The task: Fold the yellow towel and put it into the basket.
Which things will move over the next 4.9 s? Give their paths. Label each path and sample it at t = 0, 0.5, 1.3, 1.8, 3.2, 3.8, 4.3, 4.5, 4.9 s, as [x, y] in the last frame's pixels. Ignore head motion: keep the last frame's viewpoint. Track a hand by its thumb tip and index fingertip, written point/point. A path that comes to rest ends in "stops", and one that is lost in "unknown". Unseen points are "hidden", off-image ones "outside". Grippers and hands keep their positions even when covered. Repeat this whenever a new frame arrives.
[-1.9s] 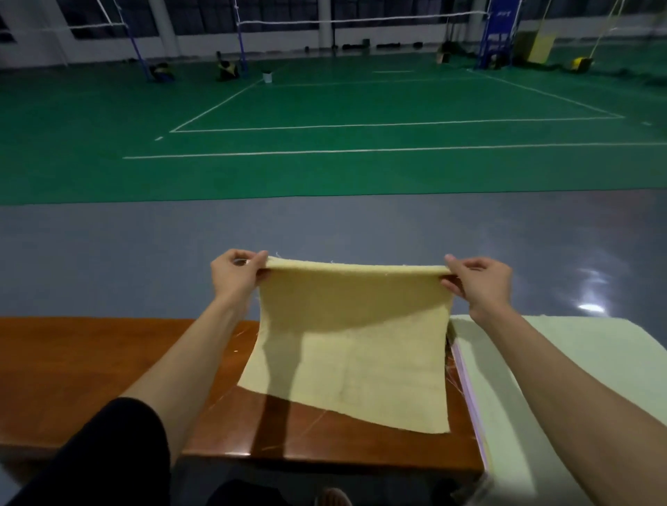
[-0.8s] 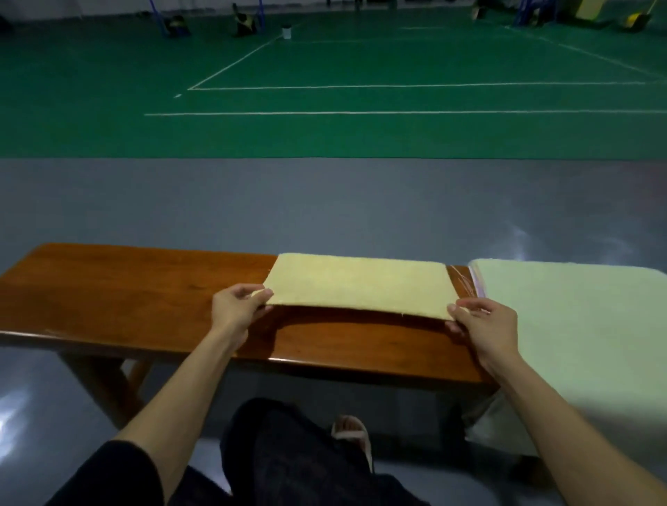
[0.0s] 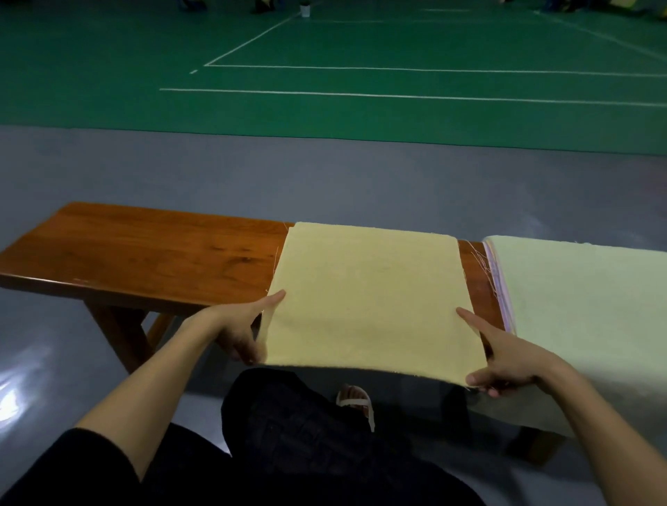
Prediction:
yellow towel: [372, 298] [374, 289] [375, 288] [373, 288] [367, 275] [367, 274] [366, 274] [367, 270] [366, 265]
left hand: [261, 359]/[287, 287] [297, 266]/[292, 252] [286, 265]/[282, 245] [285, 266]/[289, 238] [278, 275]/[273, 258] [286, 266]/[299, 248] [286, 260]/[302, 244] [286, 246]/[300, 226] [281, 242]/[296, 223]
right hand: [471, 387]/[456, 311] [449, 291]/[461, 269] [457, 283]/[465, 262] [453, 283]/[451, 257] [453, 283]/[460, 274] [447, 276]/[447, 262] [435, 266]/[438, 253] [443, 260]/[444, 242] [436, 253]/[439, 237]

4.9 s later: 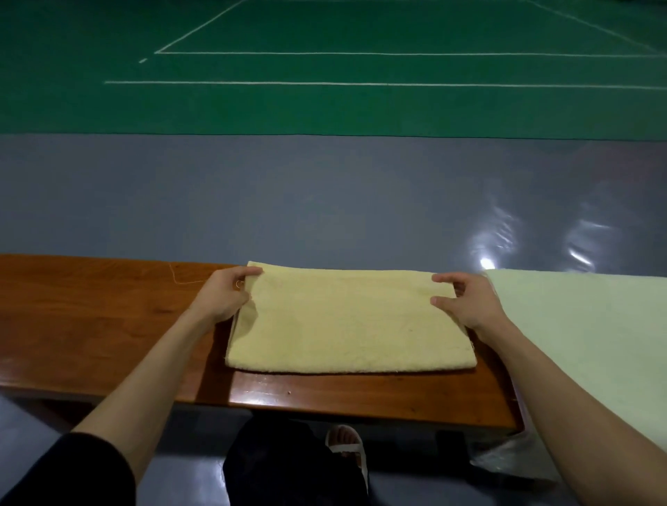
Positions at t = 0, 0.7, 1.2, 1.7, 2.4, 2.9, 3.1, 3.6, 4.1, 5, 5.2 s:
yellow towel: [349, 318] [338, 336] [345, 339] [358, 338] [340, 340] [274, 329] [294, 318] [344, 306] [343, 305] [358, 324] [358, 305]
left hand: [244, 296]/[262, 270] [310, 375]/[307, 315] [396, 302]/[405, 280] [440, 302]/[453, 298] [383, 279]/[382, 281] [229, 308]/[231, 283] [242, 313]/[244, 281] [308, 326]/[305, 306] [345, 322]/[334, 274] [321, 281]/[320, 273] [319, 264]/[318, 263]
right hand: [430, 299]/[433, 278] [384, 367]/[409, 311] [441, 362]/[458, 357] [454, 359]/[462, 358] [407, 348]/[418, 335] [231, 389]/[237, 368] [287, 359]/[287, 355] [383, 335]/[384, 318] [338, 316]/[352, 270] [385, 282]/[390, 273] [392, 267]/[396, 258]

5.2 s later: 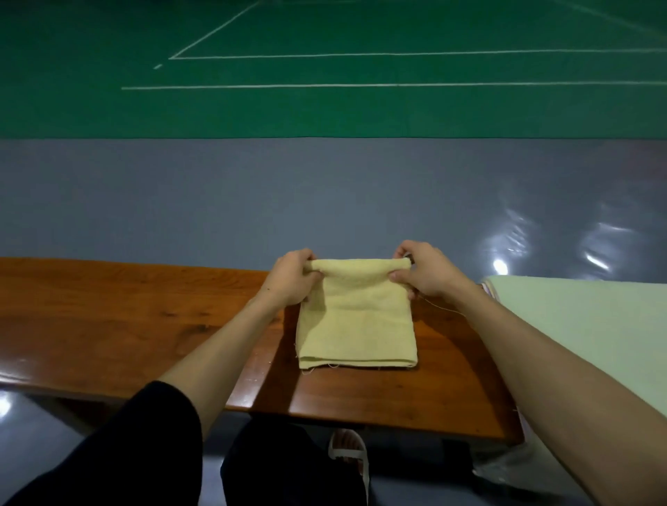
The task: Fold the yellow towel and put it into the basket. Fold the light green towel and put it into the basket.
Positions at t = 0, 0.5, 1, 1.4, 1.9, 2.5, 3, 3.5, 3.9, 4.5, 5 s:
yellow towel: [357, 312] [358, 333] [360, 327] [358, 334] [352, 335] [94, 442] outside outside outside outside outside
left hand: [319, 270]/[318, 269] [317, 328]/[316, 318] [364, 328]/[358, 322] [348, 346]/[325, 312] [346, 355]/[314, 311] [69, 487]/outside outside outside outside outside outside
right hand: [392, 274]/[396, 265] [404, 332]/[408, 320] [360, 322]/[364, 314] [376, 349]/[389, 315] [370, 347]/[384, 310] [98, 472]/[112, 404] outside outside outside outside outside

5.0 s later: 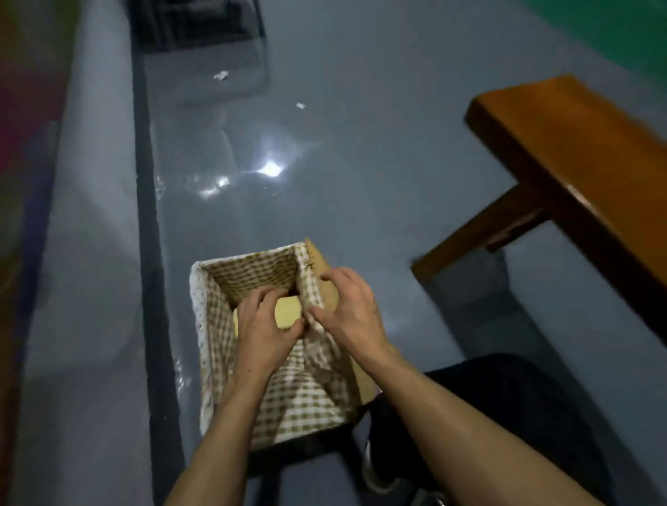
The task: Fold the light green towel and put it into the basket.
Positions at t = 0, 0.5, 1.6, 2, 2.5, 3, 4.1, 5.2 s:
left hand: [301, 320]/[286, 295] outside unknown
right hand: [308, 307]/[318, 279] outside unknown

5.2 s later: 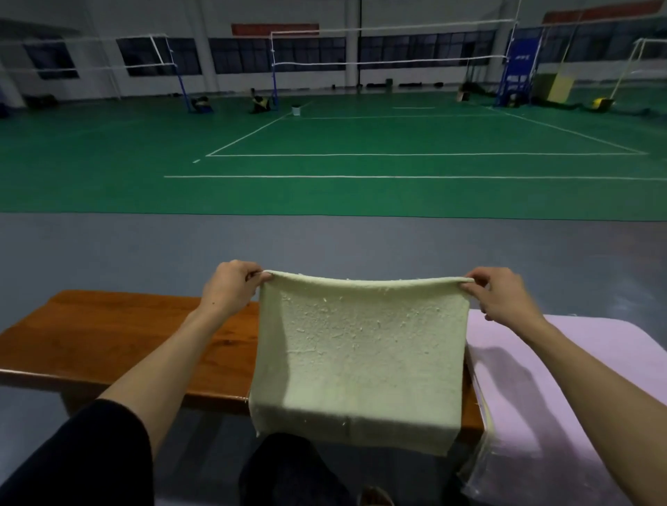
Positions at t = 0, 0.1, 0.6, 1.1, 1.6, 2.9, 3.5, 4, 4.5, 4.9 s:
light green towel: [360, 360] [360, 355] [362, 317] [360, 259] [347, 310] [342, 384] [347, 369] [348, 370] [349, 370] [346, 363]
left hand: [268, 271]/[260, 286] [268, 266]/[265, 277] [298, 234]/[292, 239] [300, 223]/[296, 219] [270, 302]/[266, 298] [231, 449]/[252, 379] [264, 351]/[267, 332] [260, 365]/[272, 343] [259, 359]/[272, 343] [261, 303]/[265, 297]
right hand: [464, 281]/[463, 287] [463, 276]/[462, 281] [428, 239]/[435, 242] [424, 225]/[429, 222] [423, 316]/[428, 308] [448, 486]/[422, 394] [421, 362]/[428, 342] [422, 359]/[419, 345] [428, 359]/[427, 347] [429, 317]/[430, 306]

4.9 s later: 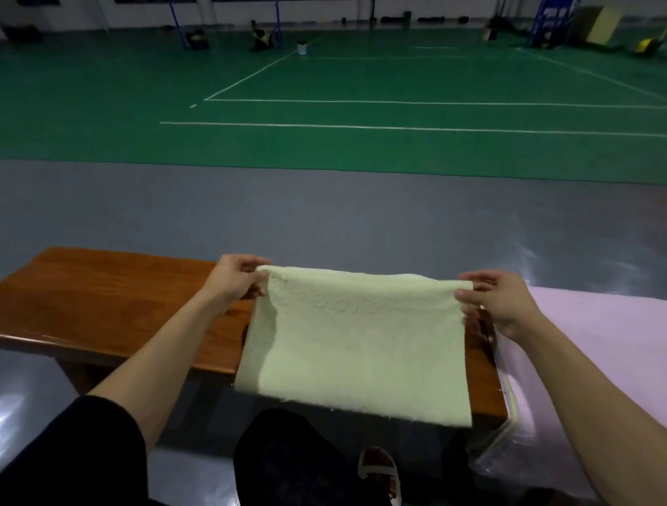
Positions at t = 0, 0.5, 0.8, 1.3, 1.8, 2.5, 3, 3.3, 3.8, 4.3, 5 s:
light green towel: [360, 342] [357, 291] [351, 327] [352, 322] [351, 322] [353, 322] [352, 310] [351, 311] [348, 320] [353, 338] [364, 340]
left hand: [264, 272]/[269, 264] [243, 296]/[250, 282] [255, 336]/[254, 318] [274, 308]/[264, 289] [274, 298]/[276, 279] [280, 294]/[285, 282] [271, 270]/[278, 255] [272, 269]/[277, 257] [320, 329]/[316, 291] [381, 304]/[383, 291] [437, 303]/[445, 301]
right hand: [457, 295]/[459, 281] [456, 313]/[460, 294] [441, 346]/[446, 335] [440, 326]/[444, 317] [428, 311]/[435, 297] [428, 302]/[430, 294] [429, 284]/[428, 272] [422, 286]/[425, 274] [377, 332]/[391, 295] [438, 354]/[449, 344] [453, 354]/[457, 360]

